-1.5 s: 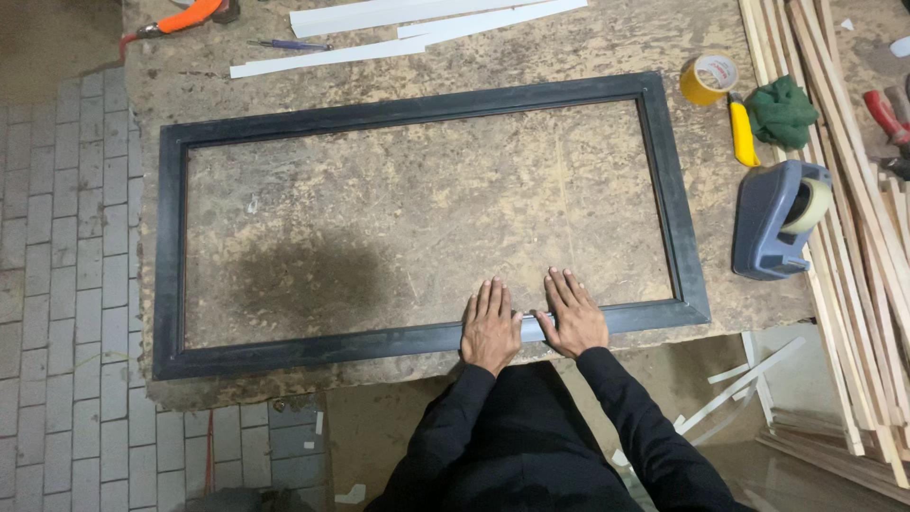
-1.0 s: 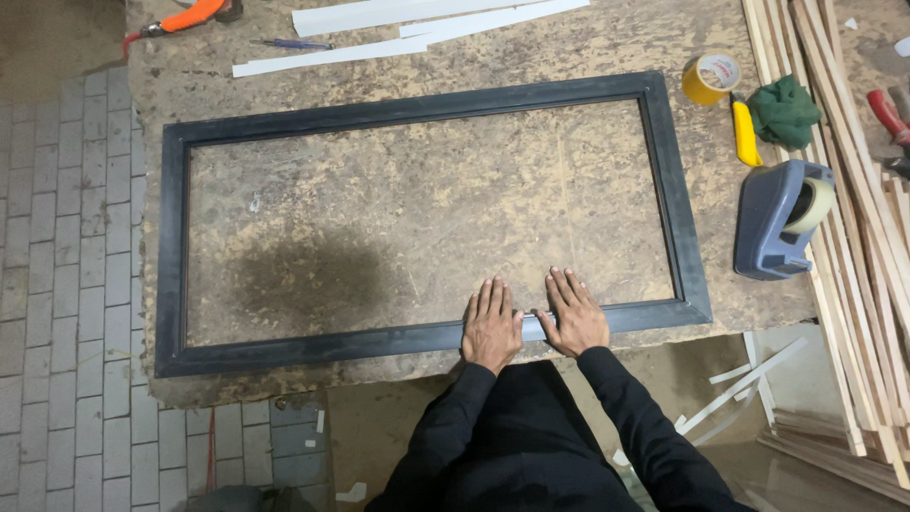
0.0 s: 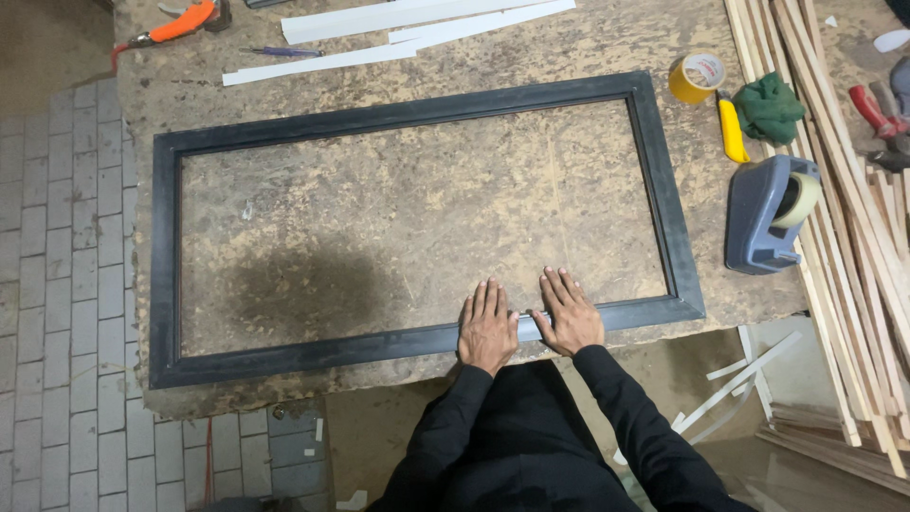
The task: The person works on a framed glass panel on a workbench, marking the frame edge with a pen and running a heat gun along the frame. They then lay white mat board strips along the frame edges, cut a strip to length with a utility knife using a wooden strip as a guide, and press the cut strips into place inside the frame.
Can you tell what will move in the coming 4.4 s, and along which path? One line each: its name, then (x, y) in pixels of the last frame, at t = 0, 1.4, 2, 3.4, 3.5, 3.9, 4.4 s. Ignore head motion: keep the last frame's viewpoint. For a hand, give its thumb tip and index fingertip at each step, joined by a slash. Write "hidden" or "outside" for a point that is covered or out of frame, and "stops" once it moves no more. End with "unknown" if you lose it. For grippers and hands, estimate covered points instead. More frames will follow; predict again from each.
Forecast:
left hand: (516, 315)/(499, 286) (516, 314)/(499, 286) (533, 316)/(516, 282) outside outside outside outside
right hand: (534, 312)/(544, 276) (532, 311)/(544, 276) (529, 308)/(538, 276) outside outside outside outside

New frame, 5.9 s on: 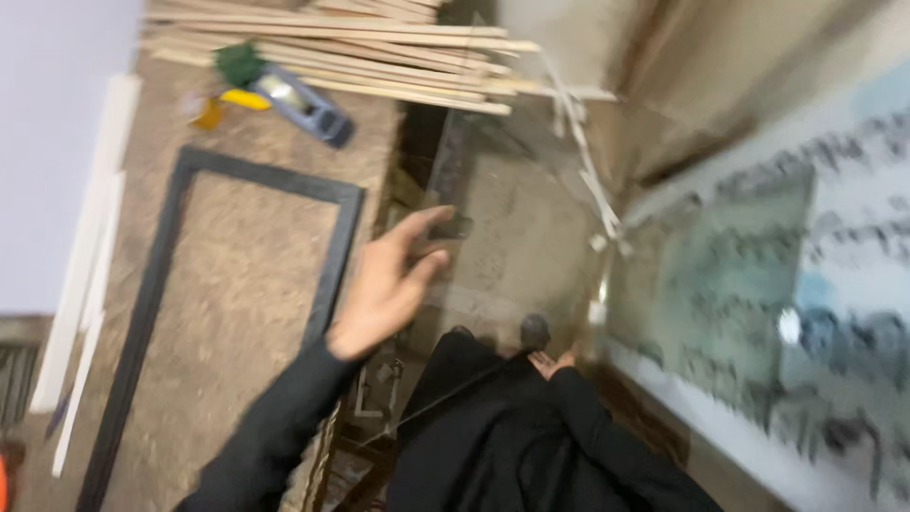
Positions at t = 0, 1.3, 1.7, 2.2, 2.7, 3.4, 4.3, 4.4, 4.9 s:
clear glass pane: (505, 256) (247, 392) (248, 392) (249, 387) (246, 379) (249, 377) (259, 362) (250, 351) (250, 351)
left hand: (438, 256)/(446, 206) outside outside outside outside outside outside outside outside
right hand: (556, 314)/(542, 319) (344, 302)/(345, 278) (317, 303)/(320, 277) (319, 304)/(327, 278) (335, 296)/(339, 297) (339, 325)/(356, 317) (273, 330)/(279, 316) (206, 332)/(202, 328) (42, 422)/(12, 410)

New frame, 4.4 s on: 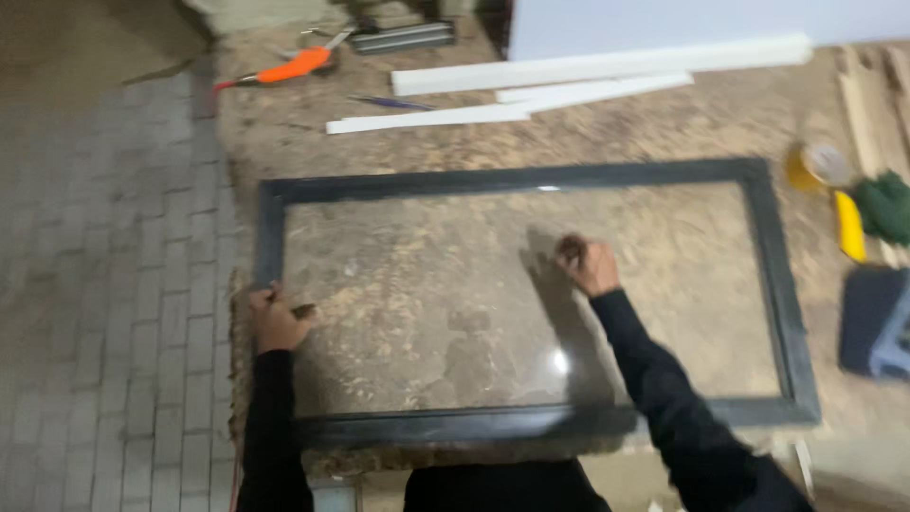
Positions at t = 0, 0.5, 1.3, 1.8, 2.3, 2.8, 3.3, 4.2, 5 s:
purple pen-shaped glass cutter: (391, 102) (393, 103) (333, 321) (246, 396) (259, 396) (259, 394) (267, 397) (266, 303) (261, 274)
left hand: (317, 304)/(273, 266) (324, 313)/(273, 279) (326, 336)/(297, 302) (236, 372)/(253, 359) (261, 371)/(252, 360) (265, 364)/(264, 360) (267, 373)/(258, 362) (273, 282)/(271, 272) (277, 246)/(277, 236)
right hand: (556, 253)/(558, 245) (395, 99)/(401, 62) (361, 337)/(359, 327) (347, 453)/(341, 392) (348, 445)/(347, 391) (349, 443)/(348, 390) (350, 445)/(349, 391) (349, 448)/(349, 391) (344, 452)/(346, 391)

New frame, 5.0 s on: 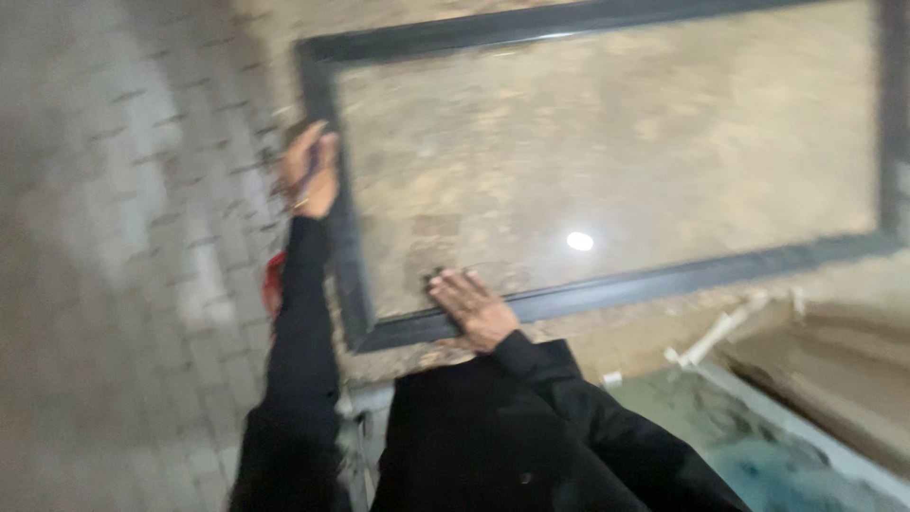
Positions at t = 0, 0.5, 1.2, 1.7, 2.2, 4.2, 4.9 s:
purple pen-shaped glass cutter: (309, 171) (301, 170) (310, 166) (336, 165) (306, 116) (311, 105) (332, 185)
left hand: (331, 130)/(323, 119) (324, 141)/(313, 124) (333, 132)/(319, 122) (347, 133)/(328, 119) (330, 76)/(320, 68) (330, 84)/(323, 88) (346, 166)/(341, 160)

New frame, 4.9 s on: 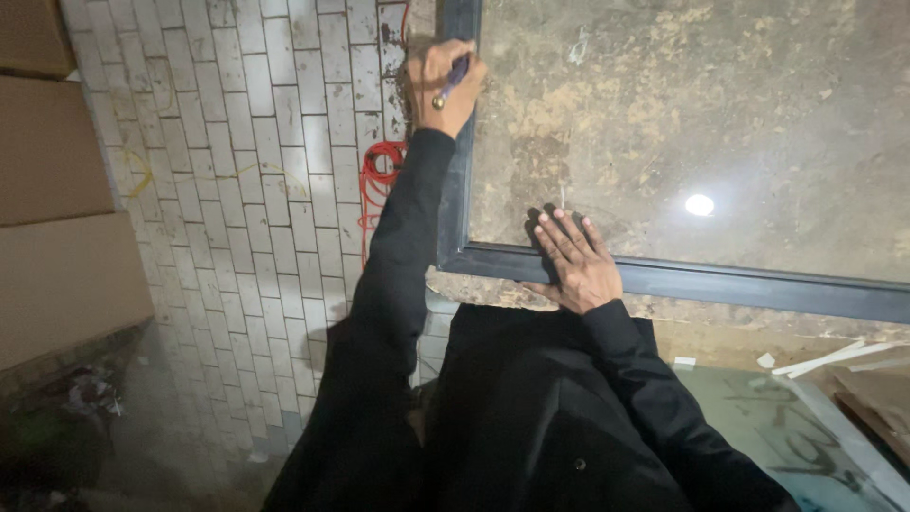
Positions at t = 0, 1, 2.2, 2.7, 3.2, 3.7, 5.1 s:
clear glass pane: (754, 114) (754, 114) (754, 114) (783, 104) (789, 95) (810, 102) (799, 107)
purple pen-shaped glass cutter: (452, 80) (448, 242) (417, 273) (455, 248) (431, 234) (417, 240) (443, 230)
left hand: (473, 60)/(468, 51) (469, 212)/(467, 201) (433, 256)/(437, 241) (459, 257)/(441, 244) (447, 244)/(448, 246) (441, 255)/(440, 249) (483, 245)/(478, 244)
right hand: (526, 284)/(538, 225) (529, 283)/(540, 224) (531, 277)/(544, 221) (592, 284)/(601, 251) (599, 289)/(610, 254) (662, 315)/(617, 263) (623, 261)/(584, 262)

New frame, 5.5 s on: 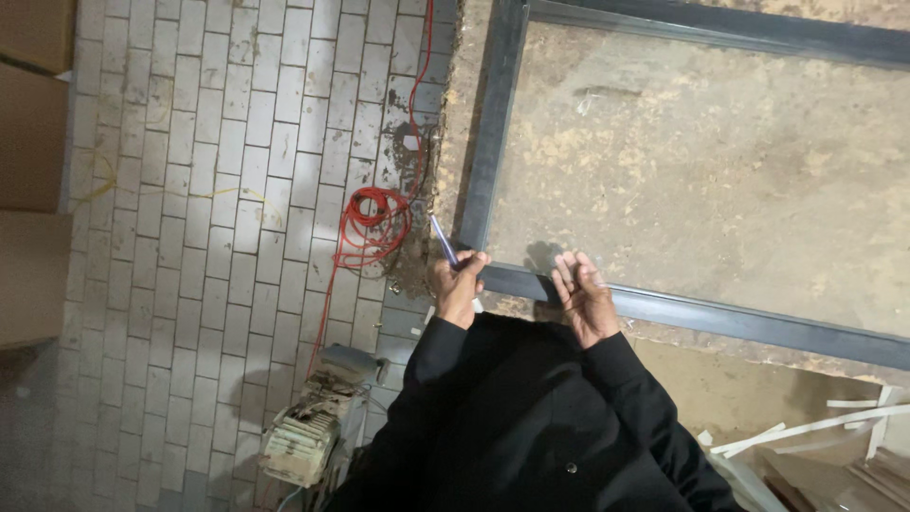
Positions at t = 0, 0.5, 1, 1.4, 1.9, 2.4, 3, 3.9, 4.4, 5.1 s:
clear glass pane: (746, 174) (752, 173) (752, 177) (748, 173) (770, 183) stops
purple pen-shaped glass cutter: (445, 245) (442, 243) (342, 233) (297, 249) (295, 256) (342, 181) outside outside outside hidden
orange air blow gun with red hose: hidden hidden hidden hidden hidden hidden outside outside outside (365, 214)
left hand: (481, 254)/(481, 257) (482, 254)/(482, 256) (378, 224)/(377, 225) (334, 234)/(337, 238) (330, 241)/(333, 244) (355, 177)/(349, 172) outside outside outside (328, 205)/(321, 205)
right hand: (585, 270)/(578, 254) (588, 269)/(580, 252) (587, 269)/(575, 268) (596, 280)/(585, 303) (561, 312)/(580, 255) (559, 317)/(574, 263) (562, 318)/(567, 269) (584, 290)/(576, 268) (607, 301)/(606, 266) (604, 298)/(614, 256)

